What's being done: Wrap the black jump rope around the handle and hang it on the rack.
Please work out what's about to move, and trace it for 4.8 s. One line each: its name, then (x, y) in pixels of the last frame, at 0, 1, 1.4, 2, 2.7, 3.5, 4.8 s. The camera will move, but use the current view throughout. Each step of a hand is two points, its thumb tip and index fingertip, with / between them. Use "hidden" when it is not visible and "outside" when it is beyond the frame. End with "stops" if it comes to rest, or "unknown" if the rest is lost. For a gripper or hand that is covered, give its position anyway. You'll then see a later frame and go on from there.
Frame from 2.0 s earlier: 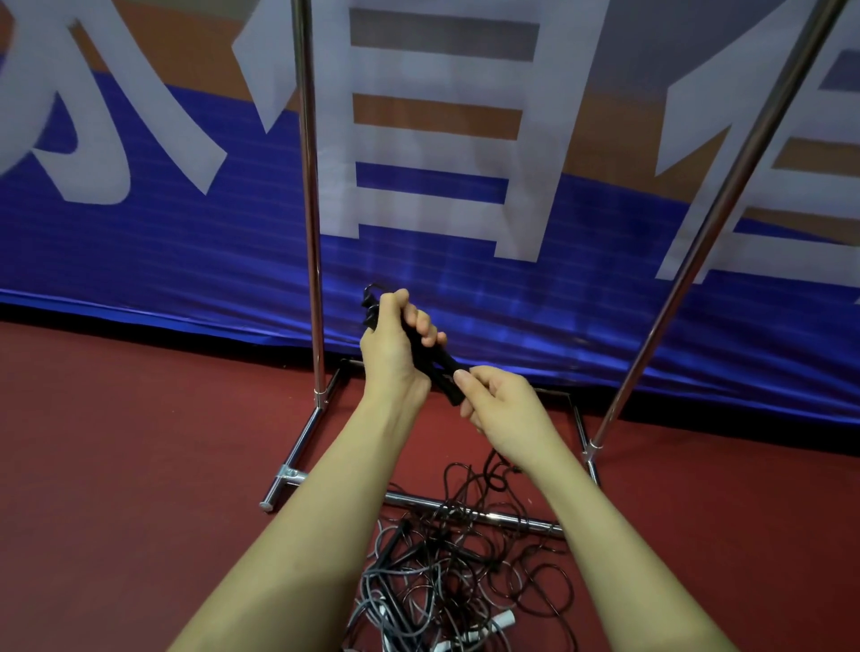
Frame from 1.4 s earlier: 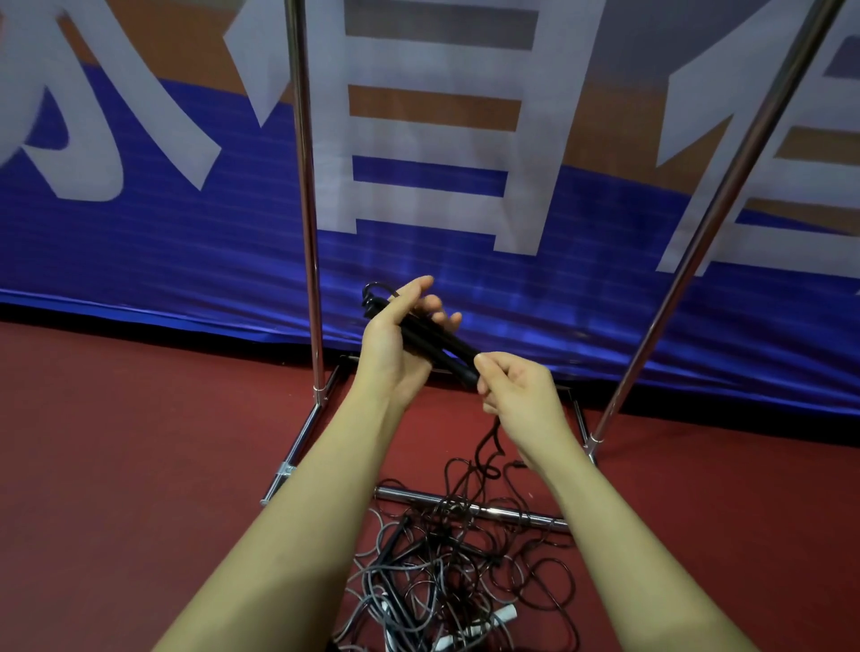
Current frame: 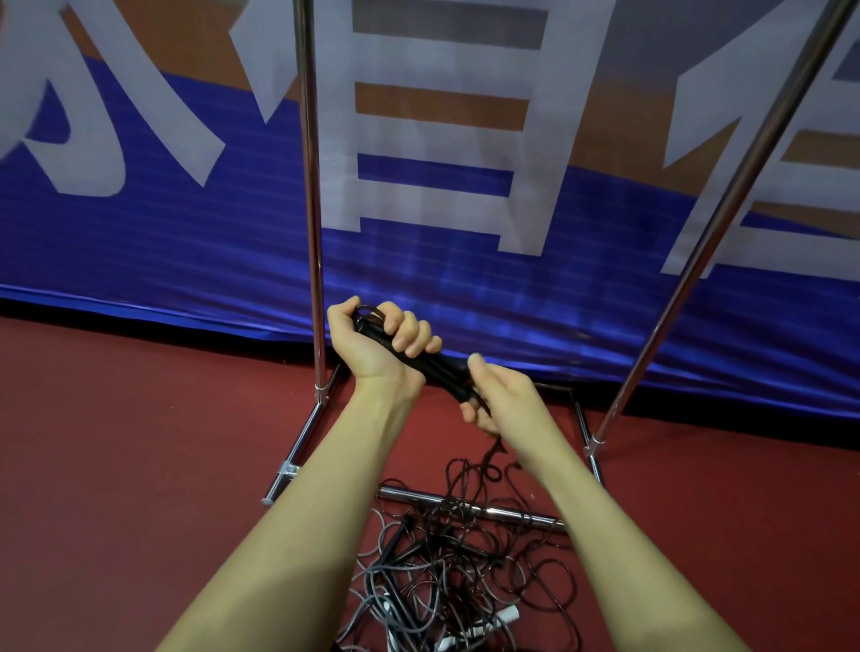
black jump rope: (419, 360) (468, 374) (473, 365) (451, 365) (445, 377) (461, 382) (445, 389)
left hand: (364, 297)/(390, 334) (469, 321)/(451, 354) (459, 330)/(436, 352) (429, 315)/(402, 358) (441, 327)/(410, 372) (459, 332)/(426, 387) (447, 345)/(411, 385)
right hand: (469, 354)/(457, 393) (523, 348)/(528, 393) (535, 343)/(530, 388) (470, 378)/(489, 344) (491, 372)/(484, 361) (510, 342)/(521, 392) (488, 374)/(480, 372)

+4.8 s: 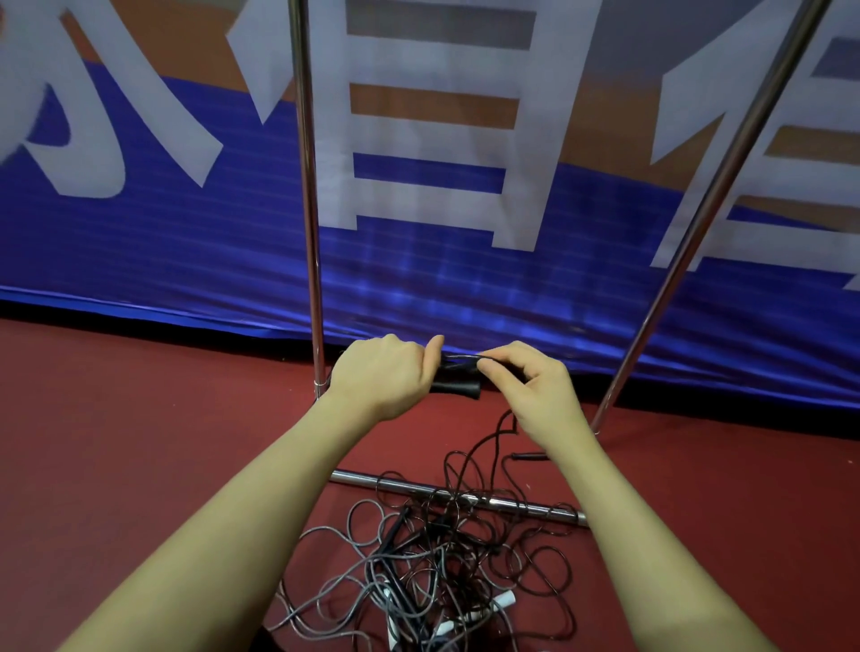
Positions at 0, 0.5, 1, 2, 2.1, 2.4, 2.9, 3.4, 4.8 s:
black jump rope: (438, 376) (427, 341) (434, 370) (457, 347) (449, 337) (428, 336) (431, 376) (464, 402) (444, 392)
left hand: (440, 335)/(406, 373) (394, 314)/(394, 297) (414, 338)/(406, 355) (439, 296)/(427, 360) (430, 288)/(425, 356) (400, 300)/(406, 349) (406, 341)/(397, 354) (466, 343)/(427, 385) (434, 340)/(415, 373)
right hand: (479, 362)/(471, 360) (476, 366)/(461, 385) (471, 369)/(485, 394) (498, 324)/(481, 370) (492, 327)/(476, 373) (477, 341)/(457, 388) (461, 350)/(481, 389) (495, 341)/(511, 383) (465, 362)/(488, 401)

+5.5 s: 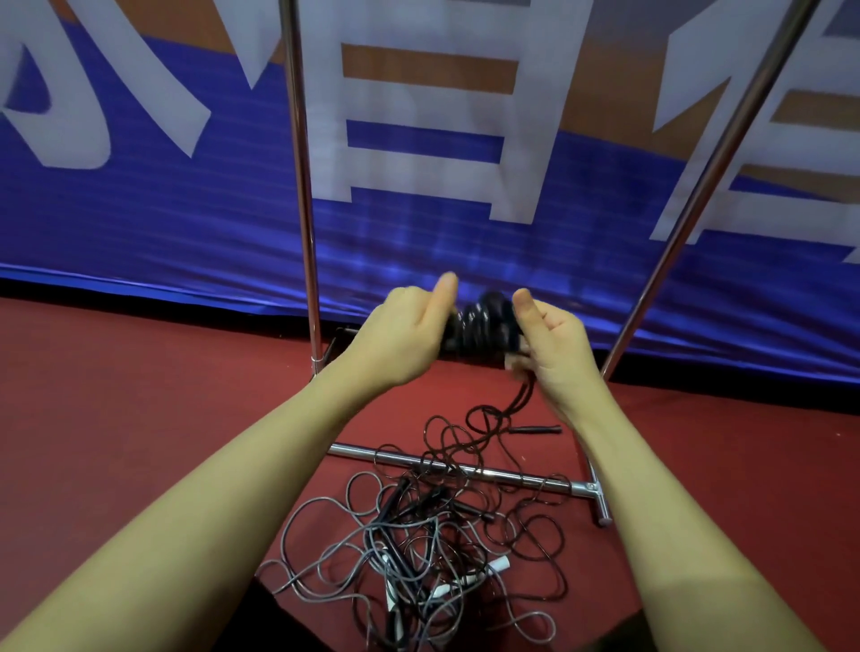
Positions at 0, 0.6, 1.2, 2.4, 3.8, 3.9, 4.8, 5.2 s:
black jump rope: (454, 332) (430, 299) (435, 359) (432, 296) (451, 380) (447, 380) (450, 396) (448, 336)
left hand: (459, 267)/(421, 324) (389, 277)/(396, 306) (423, 315)/(408, 325) (413, 273)/(424, 299) (462, 327)/(435, 352) (451, 337)/(415, 366) (470, 364)/(412, 371) (426, 280)/(435, 300)
right hand: (511, 288)/(503, 335) (442, 334)/(437, 370) (436, 356)/(454, 383) (470, 315)/(456, 362) (466, 337)/(495, 346) (472, 340)/(491, 345) (490, 326)/(490, 325) (472, 317)/(473, 333)

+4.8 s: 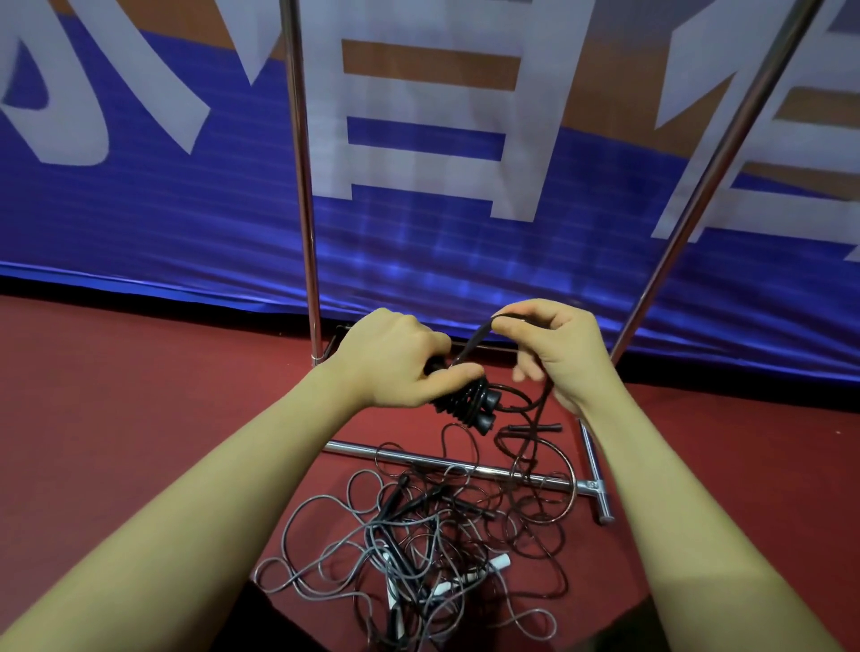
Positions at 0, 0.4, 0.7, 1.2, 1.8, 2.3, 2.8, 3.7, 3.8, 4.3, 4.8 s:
black jump rope: (453, 394) (451, 334) (415, 296) (406, 325) (439, 365) (442, 365) (436, 351) (465, 391) (471, 390) (467, 322) (409, 285)
left hand: (473, 362)/(414, 369) (430, 277)/(438, 298) (373, 251)/(398, 303) (372, 302)/(366, 283) (426, 320)/(415, 330) (422, 304)/(426, 298) (418, 277)/(389, 325) (456, 330)/(416, 356) (459, 331)/(420, 355) (433, 253)/(409, 320) (354, 275)/(363, 299)
right hand: (492, 324)/(493, 323) (475, 315)/(476, 331) (458, 336)/(451, 371) (401, 379)/(410, 409) (455, 337)/(461, 339) (457, 343)/(443, 347) (457, 332)/(447, 336) (467, 324)/(487, 342) (473, 322)/(490, 342) (484, 308)/(488, 342) (415, 370)/(403, 387)

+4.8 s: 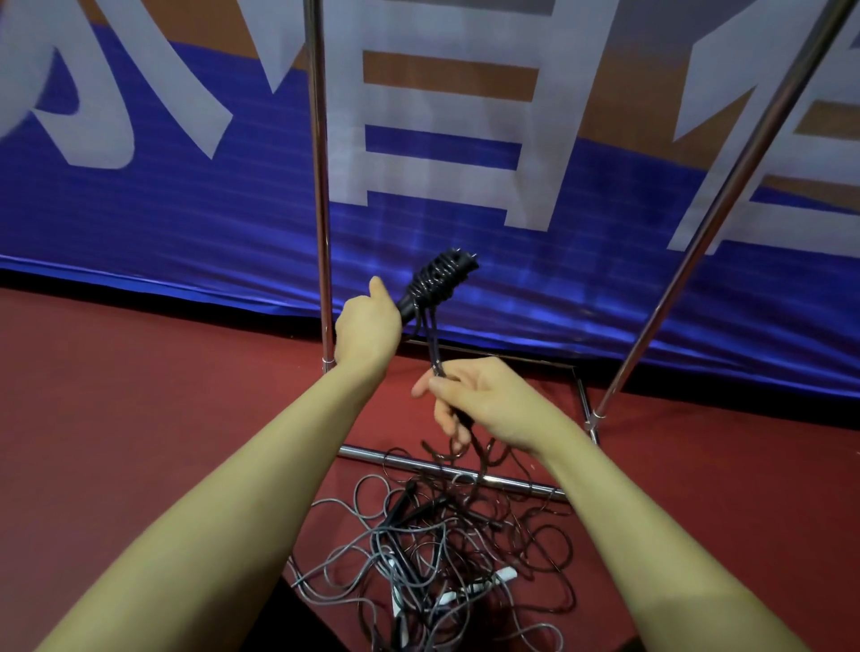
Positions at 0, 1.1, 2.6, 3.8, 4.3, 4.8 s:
black jump rope: (423, 292) (476, 410) (432, 346) (469, 307) (449, 312) (440, 351)
left hand: (369, 281)/(377, 304) (468, 335)/(432, 370) (399, 295)/(378, 320) (420, 254)/(435, 322) (393, 269)/(403, 325) (404, 297)/(391, 319)
right hand: (428, 377)/(415, 393) (481, 345)/(508, 354) (429, 389)/(429, 399) (498, 328)/(487, 355) (438, 367)/(427, 391) (433, 390)/(433, 414)

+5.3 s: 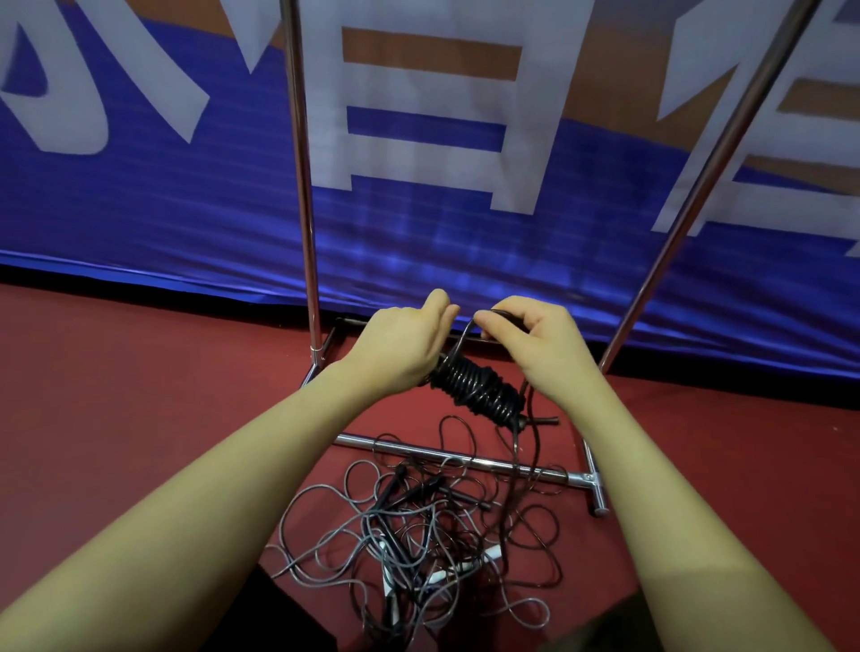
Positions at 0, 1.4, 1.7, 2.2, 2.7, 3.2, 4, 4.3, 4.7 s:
black jump rope: (461, 382) (416, 303) (427, 341) (450, 359) (447, 353) (478, 292) (461, 293) (458, 301) (457, 301)
left hand: (459, 304)/(438, 310) (362, 267)/(364, 299) (411, 285)/(384, 295) (456, 287)/(423, 300) (434, 265)/(423, 280) (486, 302)/(472, 294) (443, 273)/(450, 301) (491, 324)/(451, 300) (484, 310)/(451, 307)
right hand: (476, 313)/(482, 338) (409, 374)/(406, 390) (430, 362)/(430, 367) (455, 338)/(473, 335) (454, 330)/(449, 352) (495, 284)/(481, 287) (487, 304)/(483, 281) (496, 297)/(479, 296) (496, 296)/(477, 292)

